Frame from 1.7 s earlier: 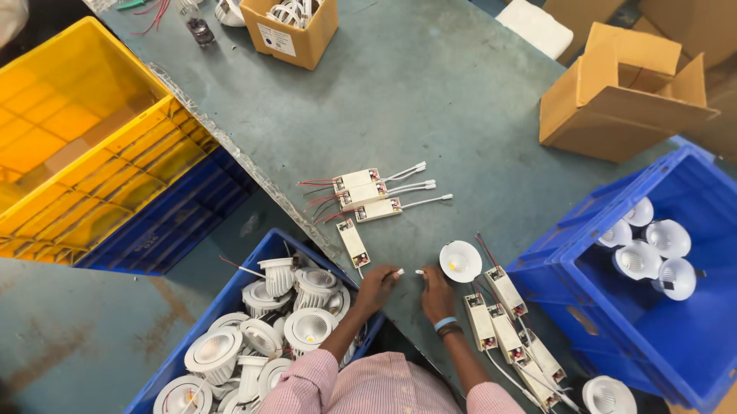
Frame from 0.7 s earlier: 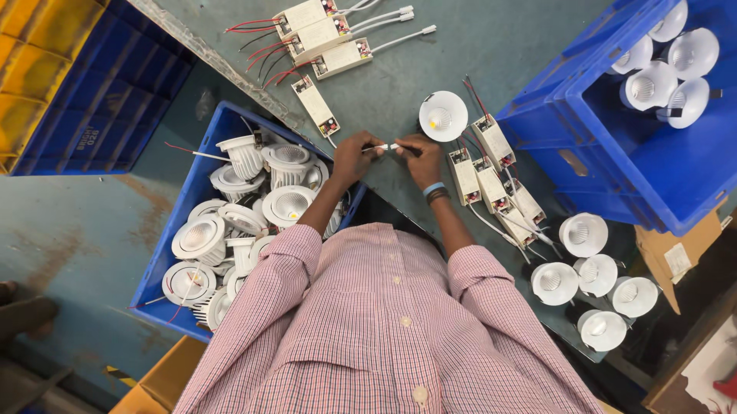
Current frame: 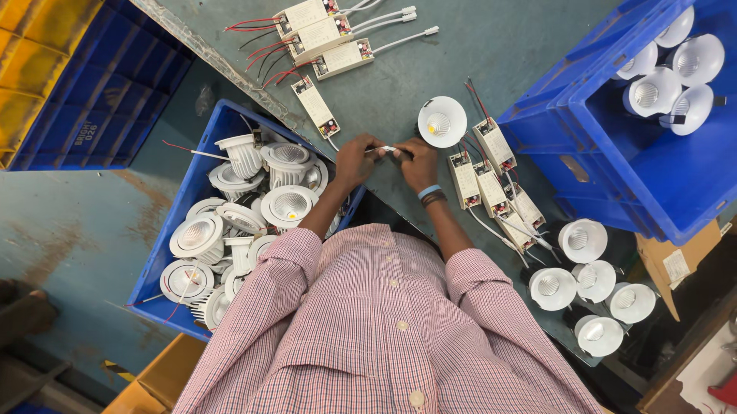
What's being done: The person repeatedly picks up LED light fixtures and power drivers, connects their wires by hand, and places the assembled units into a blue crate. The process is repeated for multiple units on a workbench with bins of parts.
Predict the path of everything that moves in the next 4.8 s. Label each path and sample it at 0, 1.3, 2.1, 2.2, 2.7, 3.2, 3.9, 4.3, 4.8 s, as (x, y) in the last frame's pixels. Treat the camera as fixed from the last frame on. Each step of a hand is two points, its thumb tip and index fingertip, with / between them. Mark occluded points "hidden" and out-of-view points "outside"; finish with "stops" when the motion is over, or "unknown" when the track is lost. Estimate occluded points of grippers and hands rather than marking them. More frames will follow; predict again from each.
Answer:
white LED downlight with black heatsink: (441, 121) (424, 121) (561, 209) (564, 205) (566, 213) stops
white LED downlight with black heatsink: (653, 92) (653, 92) (653, 92) (653, 92) (653, 92) (648, 85) (685, 86) (536, 163) (469, 188)
cream LED driver with wires: (314, 107) (314, 113) (428, 154) (421, 149) stops
cream LED driver with wires: (318, 38) (318, 38) (318, 38) (318, 38) (336, 66) (347, 130) (342, 115) stops
left hand: (383, 152)/(382, 147) (304, 119)/(318, 100) (413, 156)/(427, 127) (393, 124)/(406, 94) (339, 101)/(333, 78) (331, 147)/(343, 128) (357, 135)/(358, 112) (440, 138)/(468, 139) (409, 195)/(409, 202)
right hand: (396, 153)/(395, 144) (396, 149)/(411, 126) (534, 196)/(550, 210) (535, 193)/(549, 208) (626, 109)/(660, 100) (591, 117)/(620, 83) (707, 82)/(710, 83) (585, 164)/(583, 159) (486, 199)/(477, 197)

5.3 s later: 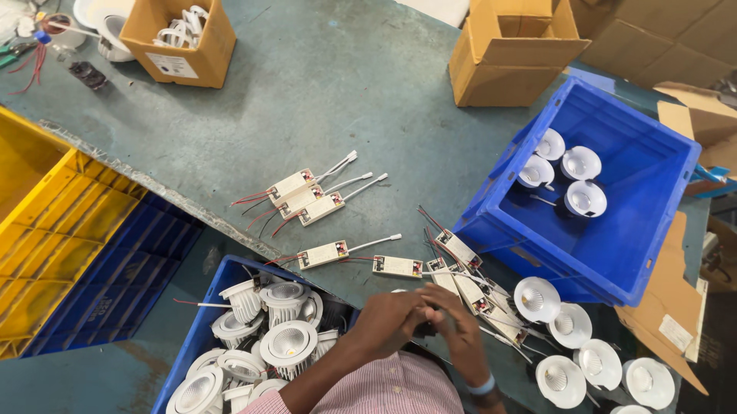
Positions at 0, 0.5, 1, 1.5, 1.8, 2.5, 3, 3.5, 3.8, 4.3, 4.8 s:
white LED downlight with black heatsink: (419, 316) (420, 333) (433, 336) (455, 322) (455, 322) (455, 322) (455, 322) (455, 322) (455, 322) (449, 309) (443, 320)
cream LED driver with wires: (322, 254) (322, 254) (322, 254) (322, 254) (337, 256) (338, 260) (337, 259) (339, 261) (339, 260) (339, 262) (325, 262)
left hand: (428, 312)/(422, 315) (421, 300)/(411, 305) (416, 281)/(406, 284) (387, 244)/(391, 235) (394, 262)/(400, 256) (402, 276)/(412, 268) (407, 278)/(411, 273) (408, 282)/(411, 276) (407, 274)/(413, 272) (343, 283)/(349, 251) (334, 277)/(330, 252)
right hand: (435, 314)/(427, 304) (421, 310)/(423, 296) (425, 302)/(426, 294) (431, 295)/(432, 294) (426, 293)/(428, 290) (419, 286)/(423, 277) (422, 283)/(422, 277) (423, 279)/(421, 282) (421, 274)/(422, 280) (423, 311)/(444, 285) (430, 338)/(446, 300)

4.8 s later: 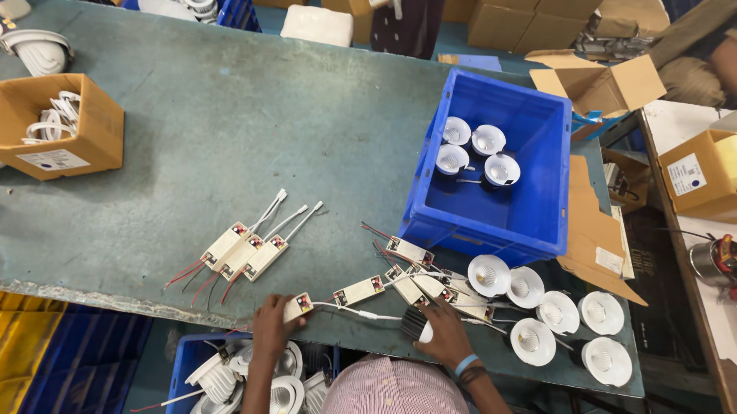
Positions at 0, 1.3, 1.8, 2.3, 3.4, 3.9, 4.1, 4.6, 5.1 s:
white LED downlight with black heatsink: (419, 325) (421, 317) (475, 295) (477, 297) (469, 338) stops
white LED downlight with black heatsink: (451, 159) (451, 159) (451, 159) (451, 159) (451, 159) (451, 159) (457, 152) (518, 163) (356, 280)
cream LED driver with wires: (290, 309) (374, 308) (363, 291) (375, 306) (358, 302) (365, 297) stops
cream LED driver with wires: (265, 256) (265, 256) (265, 256) (265, 256) (265, 256) (265, 256) (265, 256) (272, 254) (299, 296)
left hand: (304, 320)/(292, 297) (391, 300)/(388, 299) (370, 293)/(370, 277) (381, 307)/(382, 296) (349, 314)/(356, 289) (292, 264)/(294, 280) (299, 244)/(296, 239) (325, 245)/(328, 236) (327, 272)/(336, 267)
right hand: (415, 345)/(419, 303) (400, 334)/(430, 284) (452, 307)/(484, 267) (454, 312)/(482, 270) (455, 362)/(472, 315) (474, 203)/(479, 197) (445, 170)/(452, 155) (502, 157)/(515, 159) (379, 297)/(378, 282)

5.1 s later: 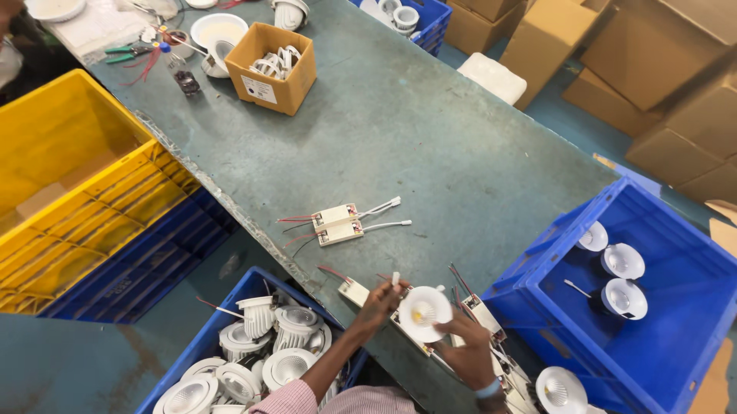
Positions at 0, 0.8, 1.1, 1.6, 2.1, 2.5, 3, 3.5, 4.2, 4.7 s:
white LED downlight with black heatsink: (424, 313) (429, 358) (441, 356) (445, 353) (460, 368) hidden hidden hidden hidden hidden
cream LED driver with wires: (357, 293) (373, 316) (378, 320) stops
left hand: (395, 289)/(405, 290) (425, 304)/(433, 312) (421, 305)/(424, 312) (419, 310)/(417, 315) (416, 316)/(418, 317) (413, 317)/(413, 298) (418, 330)/(424, 321) (408, 338)/(418, 329) stops
right hand: (434, 342)/(441, 327) (450, 372)/(448, 365) (466, 360)/(456, 353) (467, 351)/(457, 347) (415, 323)/(417, 308) (428, 334)/(426, 329) (427, 339)/(430, 332) (426, 346)/(428, 338) stops

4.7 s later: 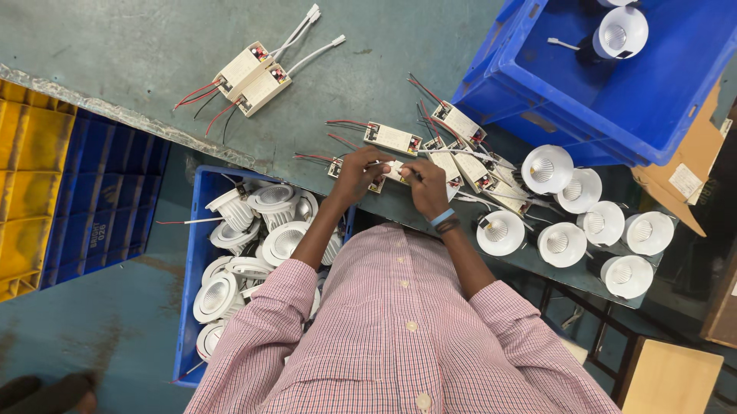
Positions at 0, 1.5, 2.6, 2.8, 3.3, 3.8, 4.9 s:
white LED downlight with black heatsink: hidden (426, 193) (505, 227) stops
white LED downlight with black heatsink: (621, 33) (621, 33) (624, 14) (616, 27) (641, 32) (427, 176) (419, 212)
cream LED driver with wires: (398, 173) (398, 173) (404, 122) stops
cream LED driver with wires: (348, 171) (355, 175) (390, 161) stops
cream LED driver with wires: (263, 89) (263, 89) (263, 89) (263, 89) (277, 86) (304, 118) (304, 133)
left hand: (389, 169)/(394, 160) (347, 194)/(353, 159) (386, 130)/(380, 108) (368, 126)/(360, 111) (346, 82)/(341, 65) (366, 137)/(369, 122) (359, 176)/(359, 169)
right hand: (403, 171)/(403, 169) (415, 220)/(439, 170) (594, 35)/(607, 43) (579, 48)/(602, 28) (647, 43)/(643, 33) (419, 194)/(430, 182) (386, 205)/(383, 189)

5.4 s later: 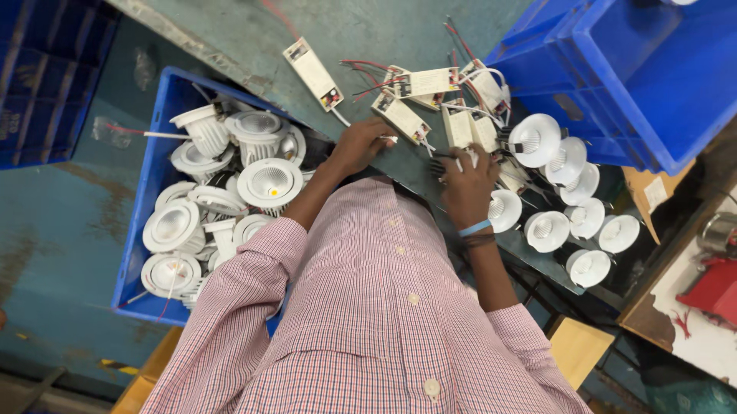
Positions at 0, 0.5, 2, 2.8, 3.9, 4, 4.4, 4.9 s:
white LED downlight with black heatsink: (458, 166) (467, 173) (467, 173) (457, 179) (480, 173) stops
cream LED driver with wires: (312, 74) (320, 85) (326, 95) (317, 123) (340, 108) stops
stacked pair of cream LED drivers: outside outside outside outside outside outside (302, 2) (329, 6)
left hand: (390, 143)/(393, 135) (397, 143)/(403, 135) (412, 151)/(416, 147) (323, 142)/(334, 112) (340, 26)/(344, 23) (343, 53)/(346, 51) (365, 28)/(364, 22) (401, 38)/(409, 15)
right hand: (444, 181)/(441, 159) (414, 163)/(419, 137) (418, 151)/(416, 152) (435, 191)/(450, 185) (647, 38)/(662, 39) outside outside outside

